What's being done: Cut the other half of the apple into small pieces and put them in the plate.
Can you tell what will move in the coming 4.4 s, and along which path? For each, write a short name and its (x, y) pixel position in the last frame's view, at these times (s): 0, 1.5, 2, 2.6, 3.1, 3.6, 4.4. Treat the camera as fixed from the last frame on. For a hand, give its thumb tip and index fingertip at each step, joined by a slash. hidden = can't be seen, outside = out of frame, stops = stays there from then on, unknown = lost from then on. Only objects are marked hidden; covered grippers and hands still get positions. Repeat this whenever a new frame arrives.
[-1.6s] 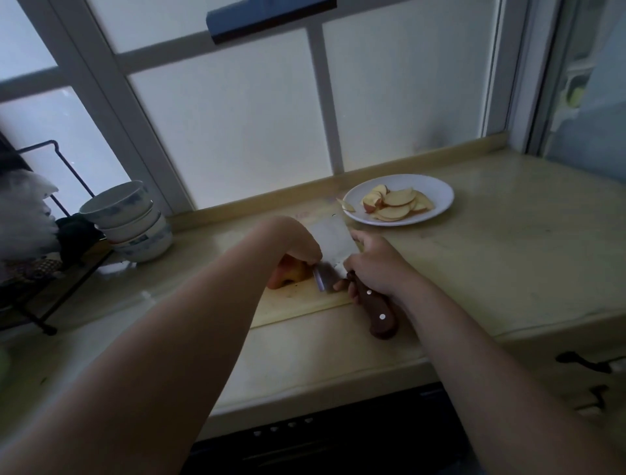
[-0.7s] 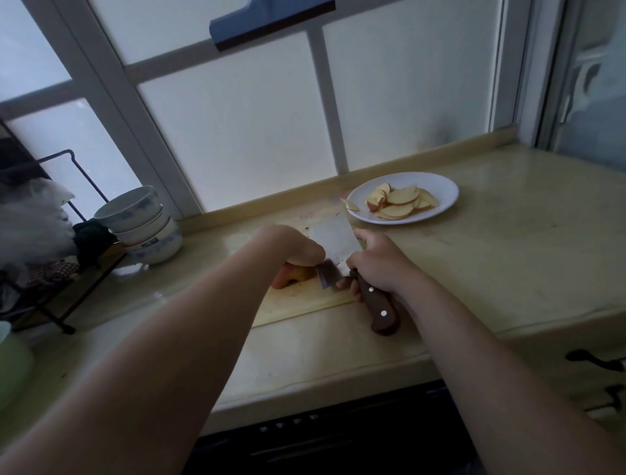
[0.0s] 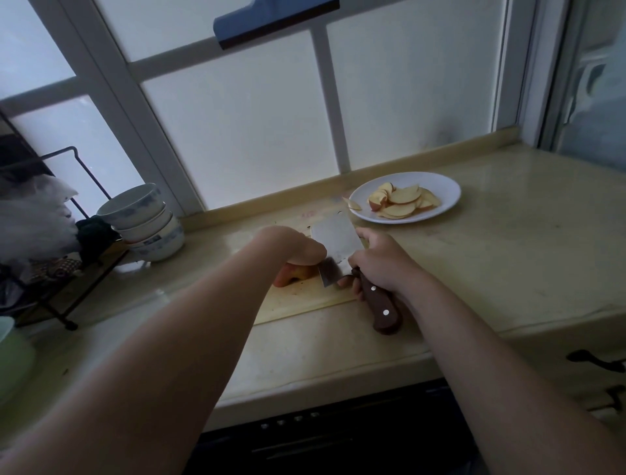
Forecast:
cleaver with brown wooden handle: (344, 255) (344, 254) (343, 255) (337, 248) (300, 206) (286, 203) (285, 224)
red apple half: (295, 270) (280, 254) (268, 258) (273, 252) stops
left hand: (311, 256)/(307, 267) (294, 268)/(287, 236) (281, 266)/(280, 230) (288, 261)/(277, 226) (279, 243)/(277, 226) (278, 244)/(274, 226) (279, 244)/(272, 228)
right hand: (360, 262)/(337, 240) (359, 262)/(342, 235) (354, 258)/(345, 226) (351, 253)/(338, 219) (310, 216)/(301, 166) (298, 215)/(289, 164) (298, 240)/(283, 185)

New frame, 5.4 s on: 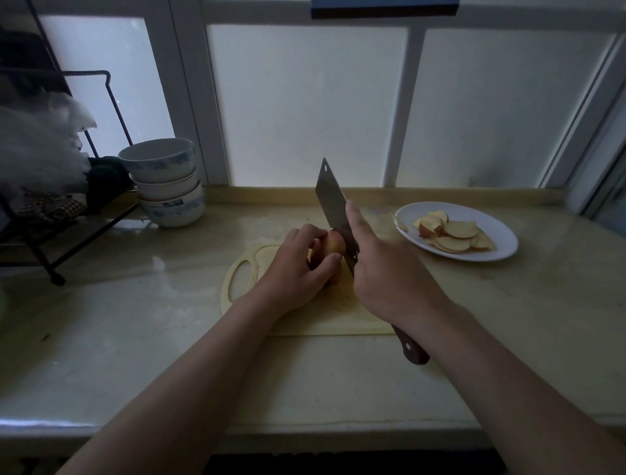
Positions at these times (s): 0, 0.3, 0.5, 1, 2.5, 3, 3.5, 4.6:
cleaver with brown wooden handle: (343, 225) (332, 219) (336, 222) (392, 245) (421, 239) (496, 220) (529, 229) (421, 265)
red apple half: (330, 253) (333, 254) (332, 255) (324, 262) (342, 287) (342, 287) hidden (325, 278)
thin apple slice: hidden hidden hidden hidden (388, 226) (415, 223) (459, 218) hidden
left hand: (336, 256)/(327, 236) (340, 264)/(333, 239) (337, 264)/(329, 238) (313, 242)/(322, 236) (365, 219)/(387, 219) (406, 227)/(413, 219) (450, 212)/(452, 208) (345, 270)/(344, 252)
right hand: (359, 255)/(350, 193) (349, 257)/(343, 202) (353, 255)/(346, 201) (409, 258)/(406, 214) (435, 257)/(421, 231) (505, 238)/(504, 208) (531, 246)/(531, 219) (441, 276)/(424, 238)

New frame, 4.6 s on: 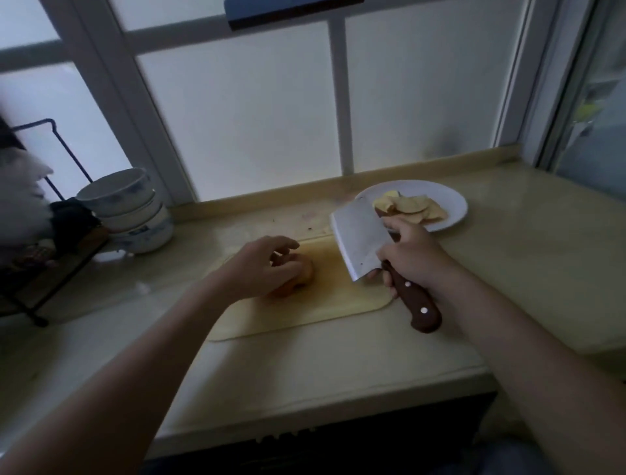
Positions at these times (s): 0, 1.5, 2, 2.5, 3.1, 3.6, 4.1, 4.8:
cleaver with brown wooden handle: (368, 247) (345, 266) (346, 267) (353, 282) (331, 275) (332, 280) (348, 267) (349, 265)
left hand: (300, 264)/(300, 247) (302, 262)/(308, 257) stops
right hand: (387, 254)/(367, 221) (362, 271)/(349, 243) (366, 273)/(347, 244) (373, 287)/(351, 256) (352, 280)/(337, 244) (347, 288)/(343, 248) (367, 278)/(360, 237) (368, 275)/(359, 237)

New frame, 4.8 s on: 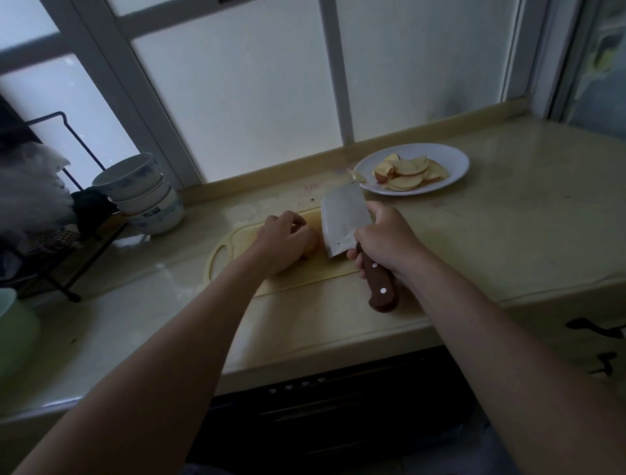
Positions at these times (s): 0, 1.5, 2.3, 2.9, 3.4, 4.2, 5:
red apple half: (305, 241) (299, 246) stops
left hand: (313, 227)/(307, 224) (319, 235)/(305, 240) (317, 232)/(304, 237) (316, 232)/(304, 238) (316, 230)/(301, 236) (321, 231)/(302, 237) (320, 228)/(300, 231)

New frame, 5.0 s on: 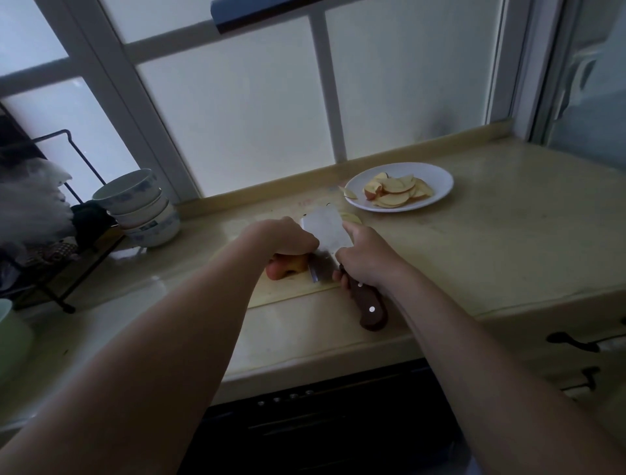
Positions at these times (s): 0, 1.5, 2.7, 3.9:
cleaver with brown wooden handle: (330, 247) (319, 250) (322, 259) (328, 246)
left hand: (310, 243)/(291, 246) (308, 243)/(287, 243) (305, 242)/(287, 241) (296, 247)/(284, 253)
right hand: (345, 252)/(339, 218) (326, 252)/(322, 225) (337, 264)/(322, 234) (346, 257)/(327, 228)

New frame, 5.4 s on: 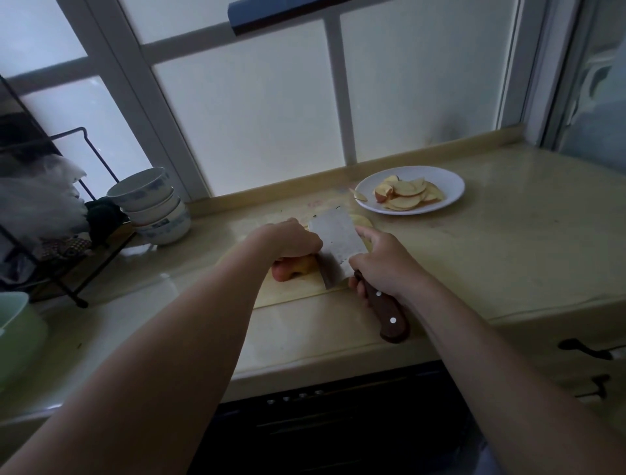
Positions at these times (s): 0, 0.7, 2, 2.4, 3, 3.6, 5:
cleaver with brown wooden handle: (341, 252) (341, 253) (321, 252) (326, 260) (324, 251) (335, 245) (335, 247)
right hand: (358, 260)/(348, 222) (359, 260)/(349, 224) (332, 255)/(320, 228) (343, 263)/(327, 228) (339, 253)/(323, 232) (355, 253)/(335, 222) (352, 253)/(342, 214)

